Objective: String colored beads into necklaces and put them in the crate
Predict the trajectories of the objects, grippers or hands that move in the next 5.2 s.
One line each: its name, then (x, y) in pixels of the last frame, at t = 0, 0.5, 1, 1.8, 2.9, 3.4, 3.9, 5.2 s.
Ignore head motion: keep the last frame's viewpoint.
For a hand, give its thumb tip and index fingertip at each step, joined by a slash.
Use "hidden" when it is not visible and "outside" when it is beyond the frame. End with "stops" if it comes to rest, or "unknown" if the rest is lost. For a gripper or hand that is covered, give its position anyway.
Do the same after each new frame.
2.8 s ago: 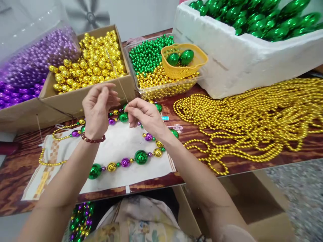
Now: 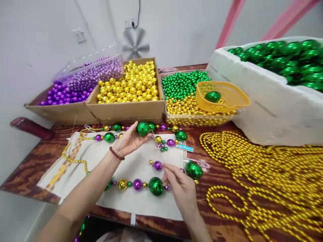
long beading needle: (159, 152) (143, 153) (146, 156) (146, 159) (158, 150) (148, 149) (139, 149) (146, 146)
large green bead: (143, 129) (125, 132) (120, 139) (129, 148) (161, 162) (154, 157) (147, 152) (147, 157)
left hand: (139, 122)/(146, 124) (126, 124)/(134, 128) (130, 138)/(134, 129) (136, 150)/(140, 138) (155, 88)/(157, 89) (83, 94)/(83, 93) (83, 84)/(84, 83) (137, 131)/(139, 132)
right hand: (165, 169)/(160, 166) (152, 172)/(148, 169) (150, 165)/(147, 168) (148, 164)/(147, 165) (162, 171)/(159, 176) unknown

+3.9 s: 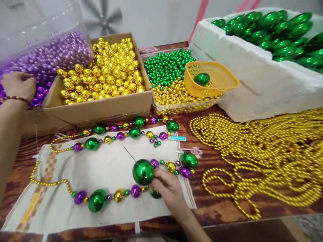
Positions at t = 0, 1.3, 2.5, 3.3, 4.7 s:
long beading needle: (130, 155) (138, 150) (118, 160) (122, 157) (118, 145)
large green bead: (143, 172) (148, 166) (123, 163) (126, 165) hidden
small light purple bead: hidden (124, 139) (114, 156) hidden hidden
left hand: (30, 78)/(30, 76) (123, 136)/(126, 136) (102, 150)/(105, 148) (118, 152)/(124, 150) (103, 81)/(104, 75)
right hand: (152, 177)/(152, 186) (155, 177)/(156, 182) (130, 170)/(132, 171) (127, 162)/(123, 164) (126, 172)/(125, 169)

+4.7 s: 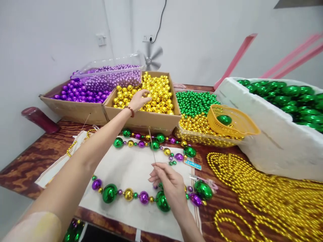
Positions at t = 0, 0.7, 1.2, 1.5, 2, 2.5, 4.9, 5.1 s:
long beading needle: (152, 146) (146, 152) (147, 152) (147, 149) (154, 158) (154, 154) hidden (139, 151)
medium gold bead: hidden (137, 130) (143, 144) (153, 164) (160, 176) (160, 168) hidden (147, 166)
small green bead: hidden hidden hidden hidden hidden (148, 142) hidden (143, 158)
medium purple bead: hidden hidden hidden hidden hidden hidden (109, 103) (125, 128)
left hand: (150, 101)/(151, 97) (134, 127)/(137, 127) (143, 145)/(146, 138) (148, 151)/(155, 152) (172, 165)/(173, 166) (148, 142)/(147, 141) (109, 101)/(110, 99) (124, 126)/(127, 124)
right hand: (156, 166)/(151, 166) (152, 169)/(147, 168) (151, 165)/(145, 165) (155, 175)/(151, 174) (162, 184)/(157, 186) (164, 178)/(160, 177) unknown

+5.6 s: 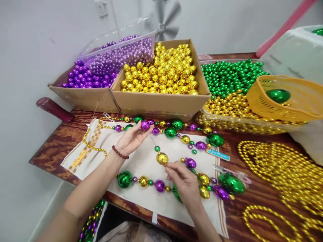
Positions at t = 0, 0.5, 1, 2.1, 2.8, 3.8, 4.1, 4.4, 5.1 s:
long beading needle: (154, 143) (153, 142) (156, 140) (180, 152) (177, 147) (150, 136) (151, 137) (152, 137) (157, 138)
medium gold bead: (162, 159) (160, 157) (159, 152) (197, 178) (199, 176) (161, 157) (161, 157) (162, 157) (164, 155)
medium purple bead: (145, 126) (146, 125) (154, 134) (184, 163) (182, 158) (152, 140) (152, 140) (153, 139) (157, 138)
small gold bead: hidden hidden hidden hidden hidden (144, 124) (144, 124) (144, 124) (153, 131)
left hand: (141, 121)/(142, 123) (143, 122)/(144, 122) (154, 133)/(150, 129) (226, 108)/(234, 106) unknown
right hand: (167, 167)/(164, 169) (165, 166)/(161, 168) (162, 161)/(159, 161) (194, 179)/(185, 181) (196, 176)/(186, 180) (166, 163)/(165, 169) (166, 162)/(165, 168) (166, 163)/(165, 169) (167, 160)/(168, 166)

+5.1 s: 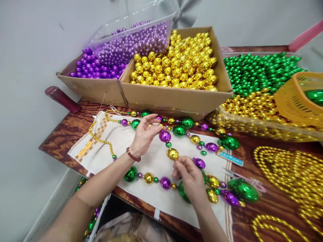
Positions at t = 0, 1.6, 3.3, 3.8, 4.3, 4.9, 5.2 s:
long beading needle: (165, 136) (158, 97) hidden hidden hidden hidden hidden
partly strung multicolor bead necklace: (183, 192) (186, 190) (176, 180) (174, 181) (173, 185) (168, 183) (168, 183)
large green bead: hidden (192, 175) hidden hidden (229, 168) (242, 172) (236, 184)
small light purple bead: hidden hidden hidden hidden (270, 178) (281, 187) (289, 208)
medium gold bead: (173, 154) (174, 168) hidden hidden (290, 175) (291, 183) (302, 208)
small green bead: (169, 145) hidden hidden hidden outside outside outside
medium purple bead: (165, 136) (169, 160) hidden hidden outside outside outside
small gold bead: (163, 128) (168, 152) hidden hidden outside outside outside
left hand: (163, 125)/(157, 118) (175, 159)/(177, 154) (242, 195)/(240, 189) (234, 194)/(247, 183) (237, 193)/(233, 192) (252, 217)/(257, 205) (227, 200)/(246, 206)
right hand: (175, 159)/(175, 165) (160, 122)/(161, 131) unknown

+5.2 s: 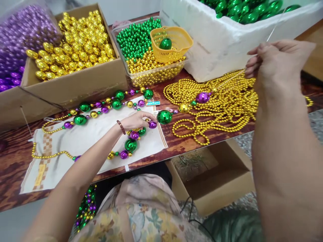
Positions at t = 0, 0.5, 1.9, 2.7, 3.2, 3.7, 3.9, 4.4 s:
long beading needle: (274, 29) (273, 45) hidden hidden hidden (157, 106) (164, 106) (169, 106)
partly strung multicolor bead necklace: (131, 145) (132, 144) (131, 141) (131, 139) (132, 140) (129, 140) (129, 139) (131, 138)
large green bead: (164, 117) (160, 111) hidden hidden (158, 122) (156, 123) (163, 122) (168, 125)
small light purple bead: (176, 111) (171, 108) hidden hidden (169, 118) hidden hidden hidden
small gold bead: (215, 90) (209, 94) hidden hidden hidden hidden hidden hidden
left hand: (149, 126)/(157, 123) (147, 123)/(150, 120) (146, 119)/(151, 119) (151, 120)/(155, 119) (155, 127)/(151, 125) (149, 127)/(150, 123) (145, 125)/(148, 121) (146, 120)/(148, 121)
right hand: (259, 48)/(251, 54) (257, 61)/(250, 66) unknown

